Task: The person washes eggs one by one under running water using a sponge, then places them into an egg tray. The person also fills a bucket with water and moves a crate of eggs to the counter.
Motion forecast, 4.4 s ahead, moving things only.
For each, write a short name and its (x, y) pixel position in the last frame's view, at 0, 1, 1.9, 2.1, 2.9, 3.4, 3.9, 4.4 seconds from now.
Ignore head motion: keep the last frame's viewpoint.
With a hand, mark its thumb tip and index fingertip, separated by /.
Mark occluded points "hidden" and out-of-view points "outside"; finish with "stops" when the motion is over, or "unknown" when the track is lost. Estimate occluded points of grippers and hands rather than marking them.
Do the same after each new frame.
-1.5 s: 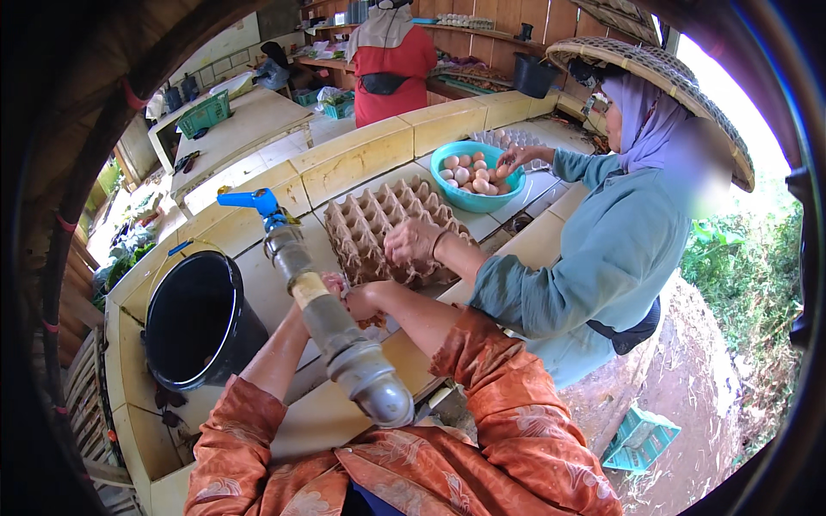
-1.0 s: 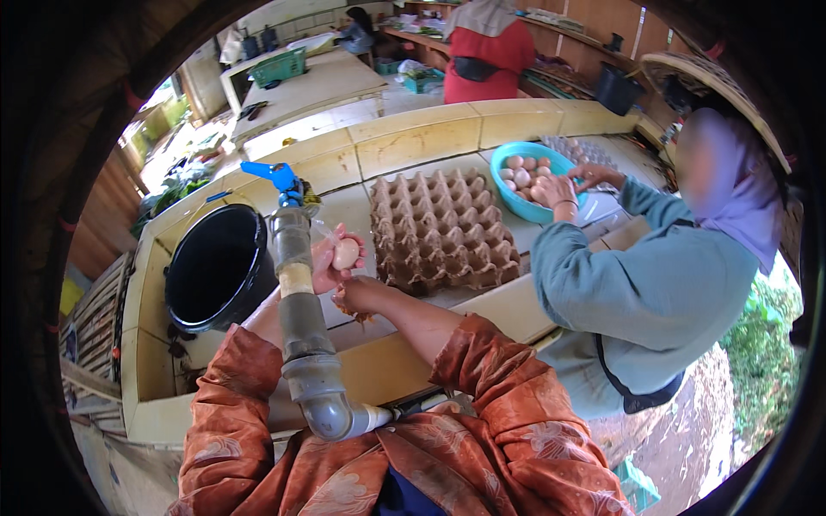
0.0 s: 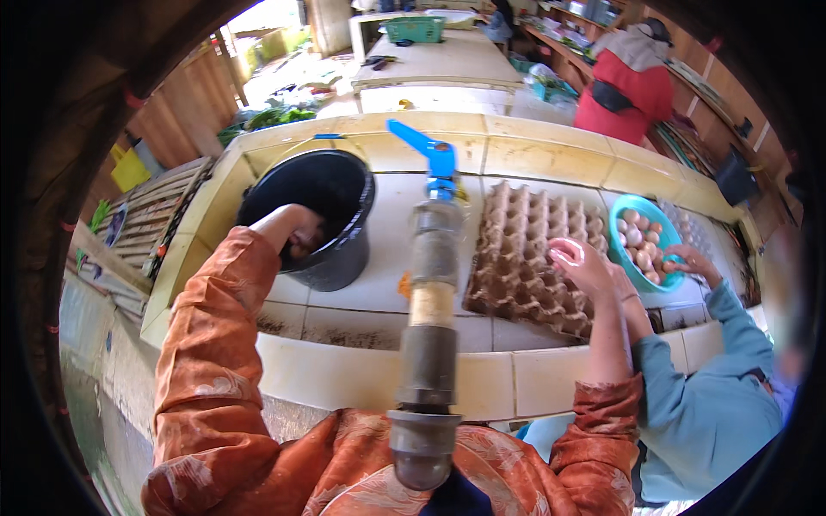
orange mesh sponge: (405, 285) (405, 285) (405, 285) (405, 285) (405, 285) (405, 285) (405, 285) (340, 314)
black plastic bucket: (314, 217) (314, 217) (314, 217) (318, 213) (357, 100) (510, 130) (552, 191) (577, 198)
brown cardboard tray of eggs: hidden (550, 270) (539, 267) (538, 267) (442, 277) (427, 276) stops
left hand: (311, 246)/(314, 241) (301, 251)/(304, 250) (237, 240)/(240, 242) (260, 242)/(264, 247) (285, 121)/(289, 129) (437, 113)/(441, 118) (447, 146)/(444, 151) (344, 324)/(336, 312)
right hand: (550, 254)/(547, 247) (573, 336)/(571, 326) (592, 261)/(594, 273) (588, 257)/(588, 271) (471, 244)/(475, 249) (613, 125)/(584, 129) (625, 188)/(623, 189) (637, 214)/(642, 214)

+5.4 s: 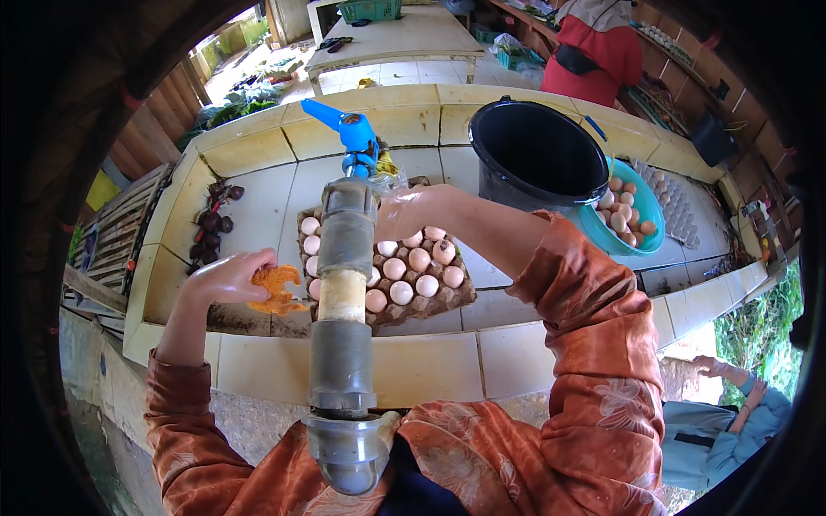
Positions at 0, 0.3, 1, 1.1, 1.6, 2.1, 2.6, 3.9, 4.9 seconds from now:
orange mesh sponge: (275, 289) (291, 295) (316, 291) (314, 289) (301, 281) (366, 302) (392, 322) stops
brown egg: hidden hidden (431, 231) (431, 231) (430, 231) (423, 240) (417, 238) (419, 241) (407, 244)
left hand: (266, 295)/(269, 267) (280, 304)/(282, 276) (306, 291)/(306, 267) (309, 290)/(309, 265) (317, 291)/(317, 267) (356, 308)/(363, 284) (414, 244)/(407, 231) (407, 244)/(404, 238) (408, 239)/(404, 230)
right hand: (388, 238)/(383, 235) (444, 248)/(436, 236) (432, 254)/(428, 239) (432, 256)/(430, 239) (432, 255)/(426, 237) (420, 253)/(412, 236) (412, 257)/(415, 234) (414, 259)/(412, 231) (404, 269)/(404, 237)

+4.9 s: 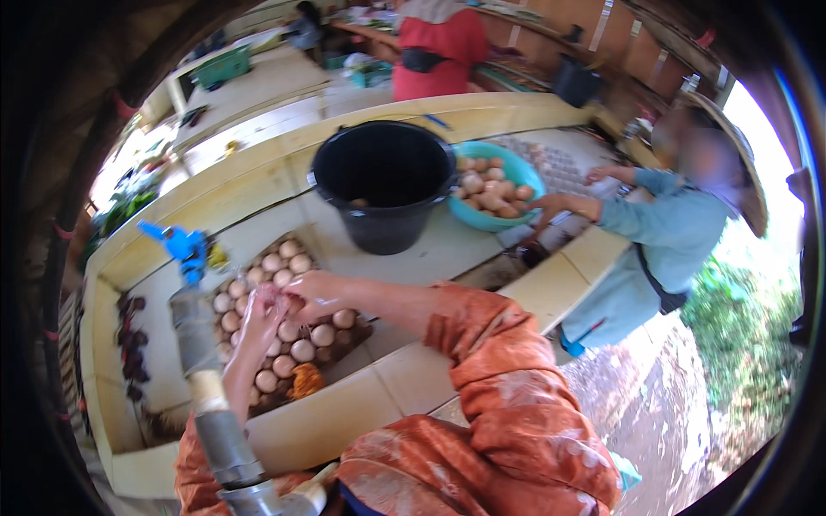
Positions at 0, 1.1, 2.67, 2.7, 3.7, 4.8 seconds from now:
orange mesh sponge: (306, 381) (306, 381) (306, 381) (306, 381) (306, 381) (328, 330)
brown egg: (292, 303) (559, 202) (553, 170) (552, 169) hidden hidden
left hand: (290, 299)/(284, 291) (296, 338)/(303, 321) (215, 437)/(208, 430) (213, 439)/(207, 431) (244, 433)/(238, 428) (300, 332)/(299, 312)
right hand: (298, 327)/(288, 297) (556, 209)/(552, 196) (548, 177)/(554, 171) (545, 175)/(551, 169) (540, 110)/(535, 103) (318, 316)/(312, 314)

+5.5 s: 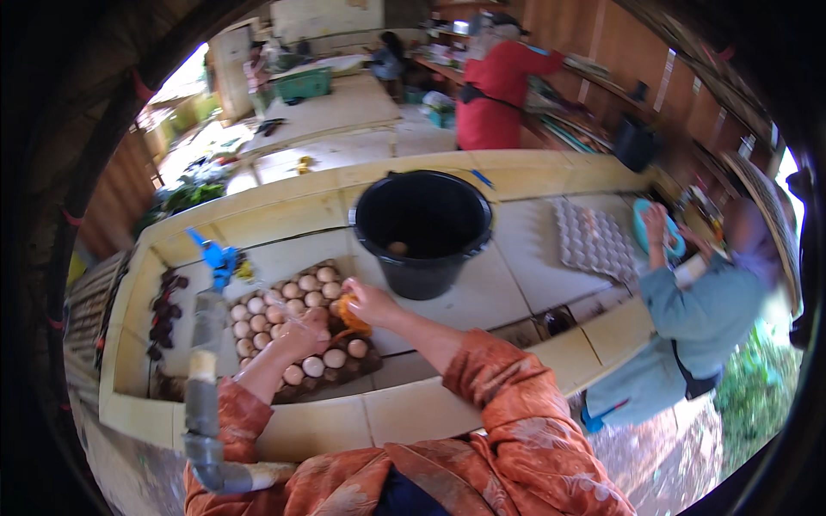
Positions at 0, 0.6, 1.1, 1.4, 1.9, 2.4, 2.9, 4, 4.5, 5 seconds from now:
orange mesh sponge: (351, 312) (315, 307) (306, 307) (312, 252) (246, 244) (309, 253) (291, 315) (333, 333) (340, 318) (320, 303)
left hand: (326, 344)/(322, 337) (299, 302)/(315, 310) (308, 305)/(322, 315) (313, 300)/(323, 313) (294, 300)/(304, 310) (297, 297)/(309, 304) (291, 308)/(308, 309) (298, 302)/(312, 314) stops
right hand: (345, 305)/(344, 289) (321, 311)/(315, 294) (312, 309)/(309, 308) (287, 232)/(294, 240) (202, 253)/(219, 243) (292, 225)/(293, 236) (299, 319)/(301, 312) (314, 302)/(318, 302) (317, 293)/(320, 294) (315, 287)/(318, 284)

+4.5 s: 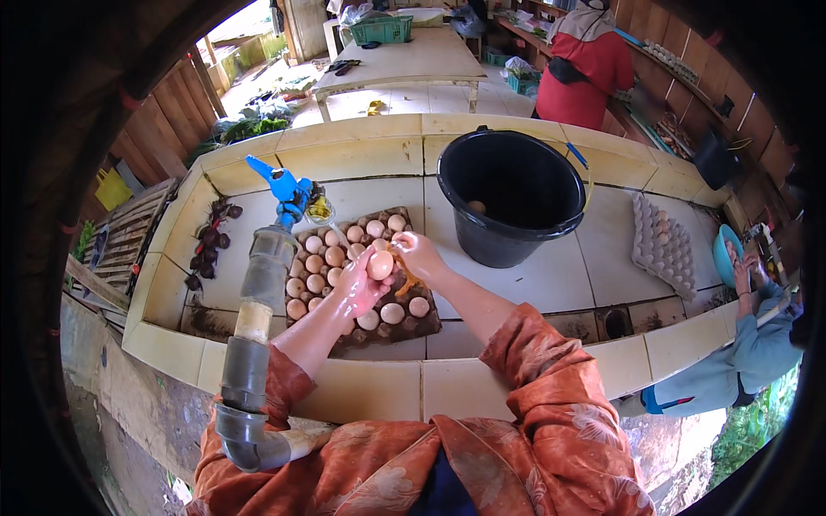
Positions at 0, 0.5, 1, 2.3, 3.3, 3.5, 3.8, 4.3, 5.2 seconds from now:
orange mesh sponge: (405, 271) (387, 252) hidden (387, 248) (393, 282) (379, 240) (370, 257) (386, 257) (403, 267)
left hand: (367, 245)/(383, 257) (361, 243)/(379, 258) (351, 247)/(369, 247) (372, 251)/(373, 258) (371, 248)/(376, 251) (362, 244)/(372, 251) (369, 251)/(378, 262) (369, 252)/(380, 263) (380, 252)/(391, 262)
right hand: (385, 242)/(387, 243) (385, 234)/(388, 231) (360, 259)/(366, 251) (379, 249)/(385, 235) (383, 235)/(380, 243) (383, 237)/(378, 234) (374, 246)/(376, 247) (380, 249)/(381, 245) (390, 242)/(389, 243)

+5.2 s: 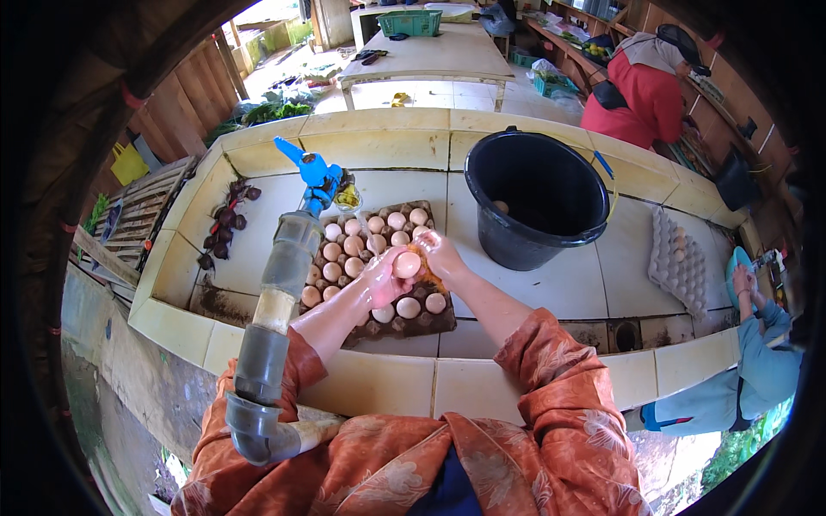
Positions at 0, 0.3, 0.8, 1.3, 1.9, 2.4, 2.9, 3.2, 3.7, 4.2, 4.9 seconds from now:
orange mesh sponge: (422, 262) (383, 242) (389, 242) (399, 259) (410, 277) (404, 255) (402, 236) (401, 223) (427, 221) (423, 248) (420, 267)
brown egg: (407, 264) (391, 261) (392, 264) (392, 262) (391, 259) (383, 265) (385, 258) (386, 253) (394, 260) stops
left hand: (401, 245)/(411, 256) (387, 240)/(402, 245) (388, 242)/(405, 249) (379, 241)/(394, 250) (389, 236)/(398, 251) (396, 266)/(394, 264) (368, 232)/(385, 244) (380, 233)/(393, 248) (389, 241)/(404, 252) (391, 239)/(406, 252) (381, 240)/(398, 249)
right hand: (411, 235)/(410, 236) (396, 245)/(397, 238) (397, 244)/(397, 239) (386, 248)/(388, 243) (401, 237)/(402, 237) (408, 244)/(415, 240) (380, 240)/(384, 234) (397, 223)/(401, 221) (431, 209)/(427, 213) (418, 226)/(415, 228) (394, 249)/(395, 244)

